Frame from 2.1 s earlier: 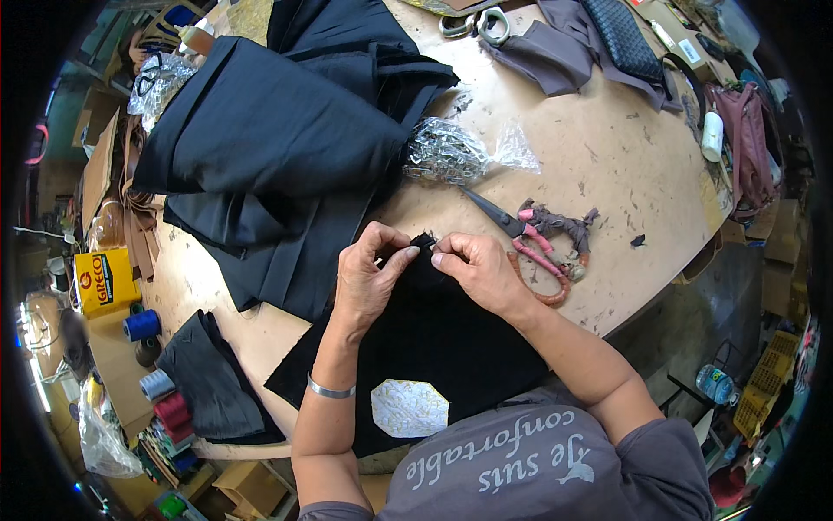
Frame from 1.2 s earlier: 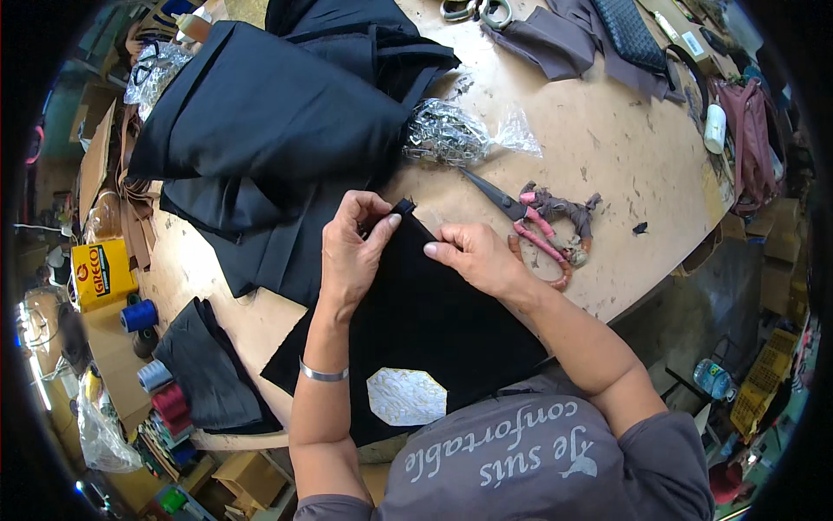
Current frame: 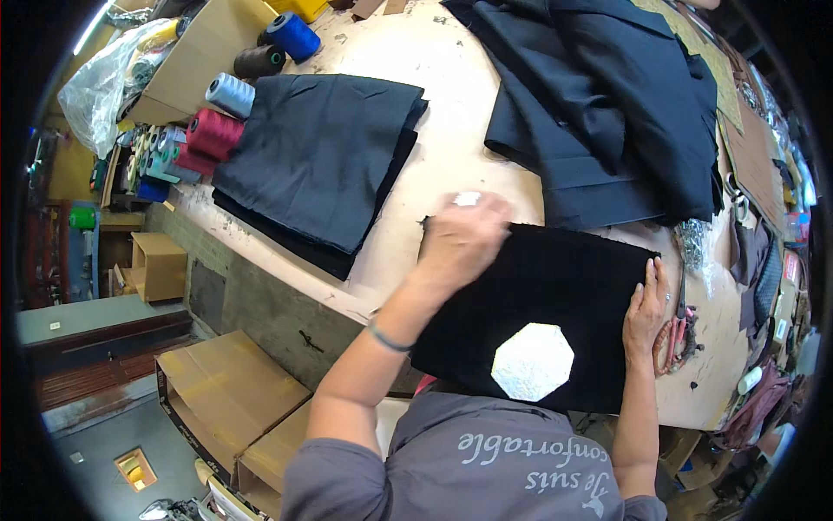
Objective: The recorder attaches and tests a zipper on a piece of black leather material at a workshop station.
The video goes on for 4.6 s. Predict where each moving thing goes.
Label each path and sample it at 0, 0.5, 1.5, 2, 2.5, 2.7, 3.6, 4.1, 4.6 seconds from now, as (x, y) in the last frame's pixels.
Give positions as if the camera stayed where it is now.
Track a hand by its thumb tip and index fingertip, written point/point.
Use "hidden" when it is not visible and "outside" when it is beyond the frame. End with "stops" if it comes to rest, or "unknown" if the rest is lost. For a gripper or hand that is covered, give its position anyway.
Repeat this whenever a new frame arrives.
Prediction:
left hand: (503, 234)/(500, 215) (436, 260)/(429, 256) (431, 261)/(431, 251) (433, 263)/(430, 253) (430, 248)/(421, 245) (425, 253)/(418, 248) (426, 255)/(420, 252) (421, 252)/(416, 250) (425, 246)/(415, 248)

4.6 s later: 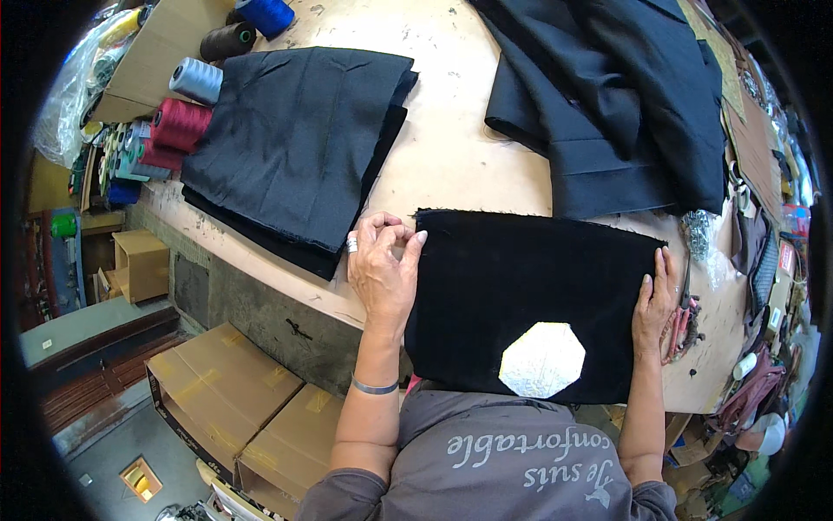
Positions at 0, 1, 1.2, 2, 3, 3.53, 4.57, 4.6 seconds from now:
black zippered fabric panel with octagonal patch: (528, 302) (562, 301) (562, 301) (587, 310) (616, 319) (596, 323) stops
scissors with pink and orange wrapped handles: (683, 307) (683, 307) (683, 307) (683, 307) (666, 320) (642, 383) (675, 326) (674, 326)
left hand: (418, 237)/(407, 239) (573, 279)/(591, 234) (567, 276)/(586, 235) (634, 239)/(634, 231) (650, 269)/(662, 263) (629, 315)/(655, 323) (631, 337)/(640, 342) (629, 339)/(639, 345)
right hand: (652, 277)/(660, 250) (632, 274)/(649, 249) (608, 280)/(627, 251) (622, 282)/(651, 248) (656, 353)/(666, 338) (628, 410)/(619, 392) (651, 335)/(655, 330) (650, 334)/(655, 329)

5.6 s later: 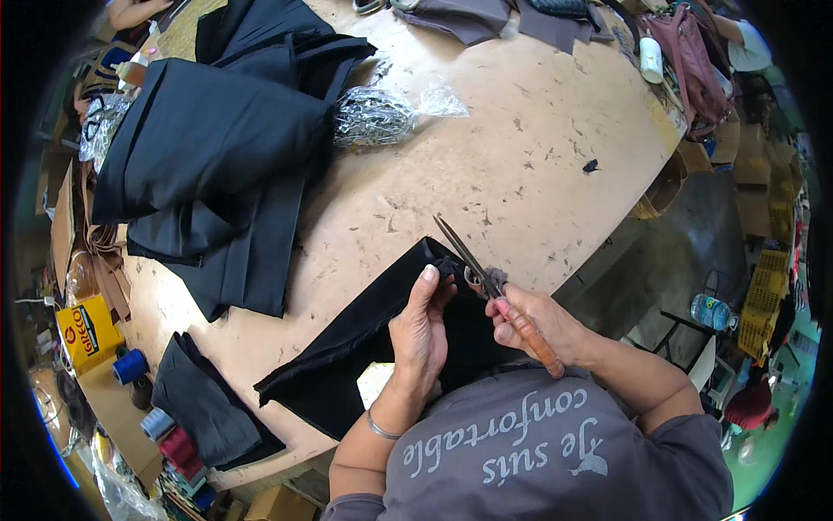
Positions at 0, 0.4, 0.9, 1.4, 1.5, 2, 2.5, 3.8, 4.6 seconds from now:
black zippered fabric panel with octagonal patch: (384, 336) (384, 334) (387, 335) (389, 336) (390, 336) (388, 336) (386, 336) (376, 308) (376, 308)
scissors with pink and orange wrapped handles: (497, 297) (546, 312) (503, 321) (500, 319) (499, 319) (500, 320) (503, 315) (536, 165) (536, 165)
left hand: (425, 272)/(430, 266) (422, 270)/(427, 261) (435, 274)/(442, 265) (438, 275)/(448, 267) (439, 276)/(449, 267) (440, 275)/(449, 266) (439, 270)/(449, 263) (437, 263)/(433, 258) (455, 259)/(441, 252)
right hand: (481, 332)/(500, 315) (514, 361)/(531, 324) (494, 350)/(506, 340) (485, 352)/(508, 340) (484, 353)/(509, 340) (485, 350)/(515, 342) (496, 336)/(512, 344) (376, 109)/(379, 100) (452, 213)/(443, 211)

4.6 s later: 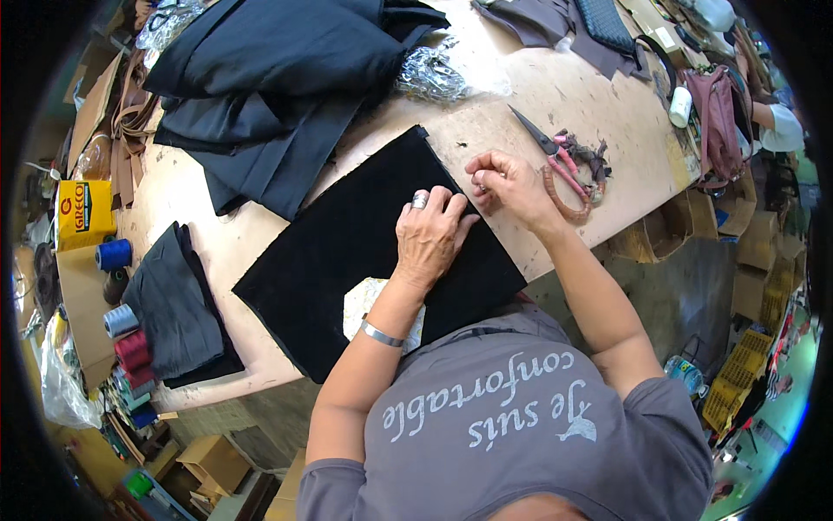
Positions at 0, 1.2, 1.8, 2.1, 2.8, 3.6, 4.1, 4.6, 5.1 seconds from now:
black zippered fabric panel with octagonal patch: (377, 254) (372, 257) (369, 254) (359, 257) (361, 259) (349, 269) (275, 268) (207, 253) (306, 232)
metal zipper slider: (479, 186) hidden hidden (392, 224) hidden hidden hidden hidden hidden
left hand: (469, 217)/(458, 206) (392, 218)/(366, 236) (364, 238)/(371, 243) (337, 256)/(350, 250) (344, 262)/(331, 234) (296, 357)/(304, 303) (230, 423)/(231, 400) (184, 443)/(167, 389) (206, 334)/(194, 301)
right hand: (477, 175)/(470, 171) (409, 258)/(414, 251) (392, 304)/(416, 272) (386, 232)/(397, 253) (377, 249)/(389, 261) (420, 252)/(404, 248) (217, 38)/(174, 46) unknown

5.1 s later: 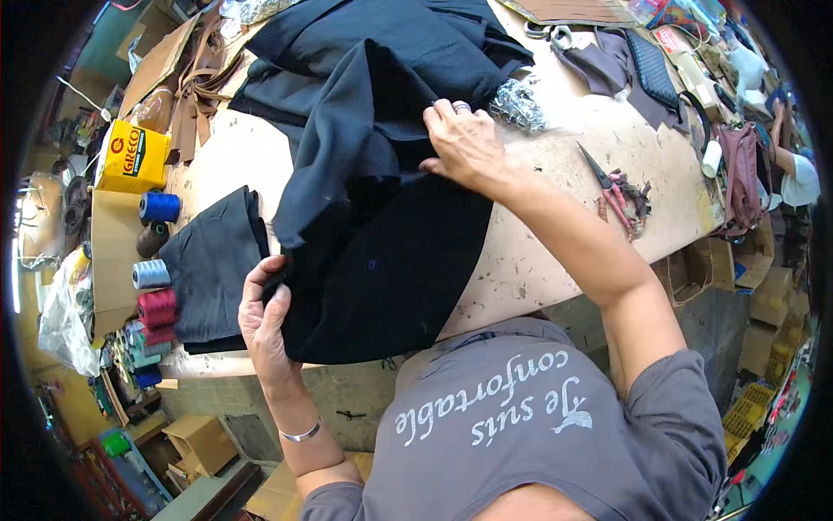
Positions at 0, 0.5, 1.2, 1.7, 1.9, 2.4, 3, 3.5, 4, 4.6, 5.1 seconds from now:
black zippered fabric panel with octagonal patch: (384, 221) (379, 212) (369, 218) (383, 191) (382, 211) (452, 234) (442, 200) (434, 203) (434, 201) (434, 203) (448, 195)
metal zipper slider: hidden (406, 177) hidden hidden hidden (498, 207) (499, 185) (483, 182) (486, 180) (484, 187) (473, 196)
left hand: (284, 291)/(274, 257) (289, 263)/(282, 247) (316, 245)/(312, 215) (322, 218)/(297, 214) (353, 253)/(331, 201) (375, 266)/(379, 268) (485, 196)/(483, 191) (471, 197)/(468, 203) (469, 202)/(464, 209) (471, 202)/(469, 204) (457, 207)/(442, 179)
right hand: (425, 158)/(435, 122) (386, 190)/(389, 162) (308, 148)/(318, 140) (339, 247)/(341, 223) (386, 281)/(396, 260) (511, 205)/(492, 178) (509, 186)/(496, 173) (492, 186)/(482, 122) (490, 186)/(486, 122) (495, 190)/(475, 145) (473, 202)/(463, 150)

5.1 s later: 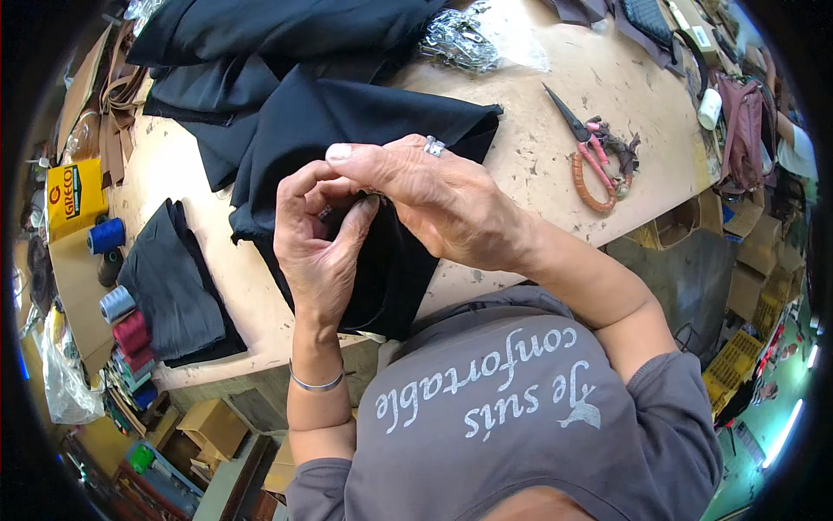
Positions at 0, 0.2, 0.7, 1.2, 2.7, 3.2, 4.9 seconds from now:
black zippered fabric panel with octagonal patch: (354, 189) (356, 192) (360, 187) (368, 197) (367, 204) (373, 200) (374, 197)
metal zipper slider: (377, 195) (345, 192) (447, 174) (420, 126) (376, 179) (386, 189) (404, 184)
left hand: (370, 202)/(341, 171) (339, 214)/(311, 189) (432, 184)/(433, 166) (411, 133)/(405, 121) (365, 187)/(347, 154) (373, 194)/(363, 163) (394, 188)/(377, 156)
right hand: (374, 210)/(327, 157) (450, 139)/(431, 105) (458, 111)/(449, 96) (487, 143)/(445, 122) (400, 156)/(394, 156) (402, 182)/(399, 181) (415, 174)/(403, 179)

